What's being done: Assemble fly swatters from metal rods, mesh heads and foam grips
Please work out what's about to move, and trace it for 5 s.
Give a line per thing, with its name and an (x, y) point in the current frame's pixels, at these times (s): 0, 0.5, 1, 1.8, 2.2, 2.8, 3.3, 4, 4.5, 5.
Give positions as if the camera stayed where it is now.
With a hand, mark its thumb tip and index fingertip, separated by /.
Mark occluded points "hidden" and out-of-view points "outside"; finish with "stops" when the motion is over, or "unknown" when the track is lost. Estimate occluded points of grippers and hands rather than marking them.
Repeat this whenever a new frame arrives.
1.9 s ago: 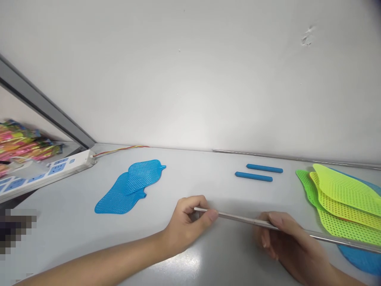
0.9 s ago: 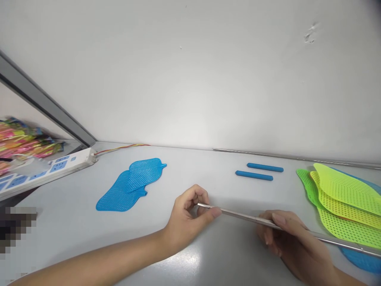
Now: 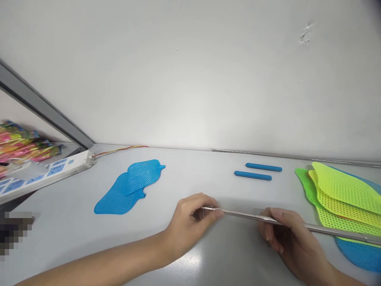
telescopic metal rod: (289, 223) (299, 234) (300, 245) (294, 220) (295, 225) (293, 234) (291, 243) (272, 221) (278, 212) (288, 226)
left hand: (220, 214)/(218, 212) (219, 231)/(214, 240) (221, 232)/(214, 242) (217, 218)/(218, 220) (216, 224)/(213, 229) (219, 228)/(213, 234) (224, 234)/(216, 239) (219, 213)/(220, 219) (221, 216)/(214, 226) (219, 218)/(210, 229)
right hand: (270, 209)/(271, 241) (265, 213)/(270, 258) (260, 226)/(261, 261) (264, 204)/(267, 236) (259, 206)/(262, 239) (259, 217)/(261, 252) (254, 225)/(257, 260) (260, 208)/(271, 241) (266, 198)/(270, 230) (263, 208)/(267, 243)

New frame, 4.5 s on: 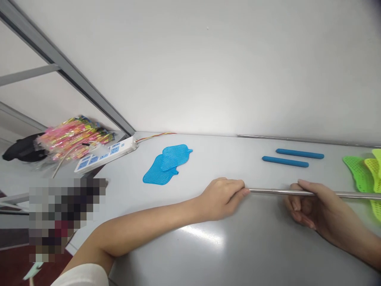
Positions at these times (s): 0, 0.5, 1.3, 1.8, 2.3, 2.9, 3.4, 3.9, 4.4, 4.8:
telescopic metal rod: (313, 193) (324, 207) (333, 215) (333, 201) (333, 194) (336, 195) (329, 214) (326, 226) (329, 225) (334, 203)
left hand: (247, 192)/(240, 200) (245, 193)/(236, 202) (248, 199)/(238, 206) (248, 192)/(238, 201) (247, 189)/(243, 198) (248, 193)/(242, 201) (244, 195)/(238, 203) (244, 200)/(238, 207) (247, 201)/(240, 208) (247, 194)/(244, 202)
right hand: (299, 181)/(301, 210) (293, 189)/(296, 220) (285, 195)/(293, 227) (302, 185)/(321, 212) (309, 179)/(328, 206) (304, 182)/(317, 209) (298, 197)/(297, 225) (292, 206)/(292, 229) (292, 204)/(291, 229) (302, 187)/(309, 217)

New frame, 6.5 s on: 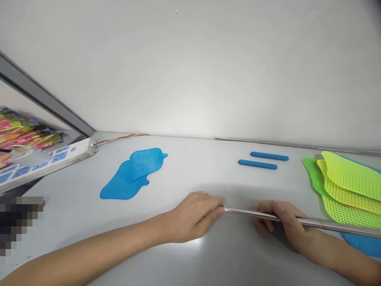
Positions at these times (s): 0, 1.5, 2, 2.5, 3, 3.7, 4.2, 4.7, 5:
telescopic metal rod: (300, 221) (312, 203) (306, 223) (306, 216) (306, 214) (297, 215) (238, 215) (258, 188) (255, 188)
left hand: (224, 211)/(215, 221) (220, 195)/(211, 211) (221, 197)/(209, 213) (221, 198)/(210, 213) (222, 196)/(215, 212) (207, 170)/(209, 182) (200, 147)/(206, 155) (242, 121)/(252, 140) (238, 130)/(244, 149)
right hand: (270, 202)/(270, 233) (269, 187)/(281, 217) (260, 202)/(272, 230) (259, 196)/(268, 227) (258, 195)/(267, 227) (256, 204)/(252, 210) (249, 219)/(240, 231) (270, 205)/(271, 229) (266, 204)/(271, 231)

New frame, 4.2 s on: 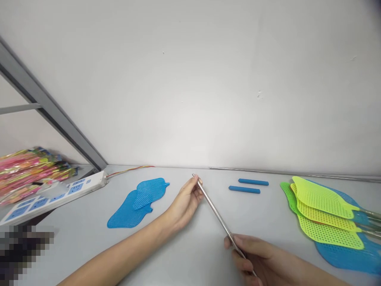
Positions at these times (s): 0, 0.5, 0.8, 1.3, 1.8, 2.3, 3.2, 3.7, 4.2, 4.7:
telescopic metal rod: (227, 231) (240, 206) (239, 207) (241, 213) (241, 211) (231, 202) (227, 202) (231, 206) (232, 208) (229, 199)
left hand: (198, 176)/(202, 182) (224, 157)/(233, 170) (223, 163)/(230, 177) (226, 174)/(234, 187) (227, 169)/(234, 181) (216, 147)/(218, 157) (212, 151)/(205, 162) (215, 156)/(209, 169) (216, 158)/(211, 171) (216, 153)/(215, 155)
right hand: (237, 235)/(230, 246) (251, 220)/(255, 244) (249, 220)/(257, 246) (249, 222)/(258, 247) (244, 216)/(252, 242) (240, 220)/(245, 242) (245, 227)/(258, 259) (247, 227)/(262, 261) (246, 227)/(261, 260) (243, 219)/(240, 236)

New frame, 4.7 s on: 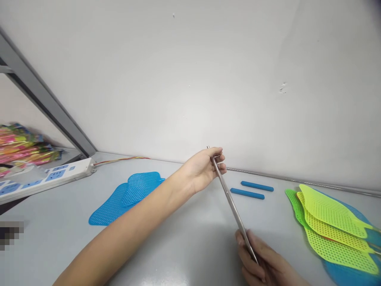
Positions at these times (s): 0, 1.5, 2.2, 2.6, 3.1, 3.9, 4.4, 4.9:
telescopic metal rod: (233, 207) (233, 213) (232, 214) (231, 212) (233, 218) (236, 223) (237, 223) (232, 215)
left hand: (222, 151)/(221, 153) (214, 158)/(213, 166) (213, 155)/(212, 157) (213, 151)/(212, 156) (214, 156)/(214, 164) (221, 165)/(218, 172) (221, 165)/(219, 172) (216, 153)/(215, 158)
right hand: (247, 230)/(242, 250) (255, 260)/(264, 270) (246, 239)/(244, 256) (248, 238)/(250, 265) (248, 240)/(255, 275) (248, 239)/(255, 273) (246, 236)/(254, 270) (244, 231)/(238, 248)

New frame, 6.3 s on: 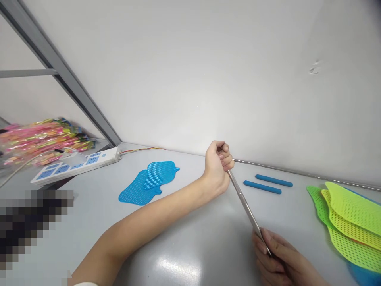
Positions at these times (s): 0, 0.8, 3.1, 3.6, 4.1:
telescopic metal rod: (245, 204) (248, 206) (252, 210) (252, 209) (249, 203)
left hand: (226, 143)/(224, 151) (227, 148)/(224, 158) (223, 137)/(215, 146) (221, 135)/(213, 145) (216, 130)/(208, 139)

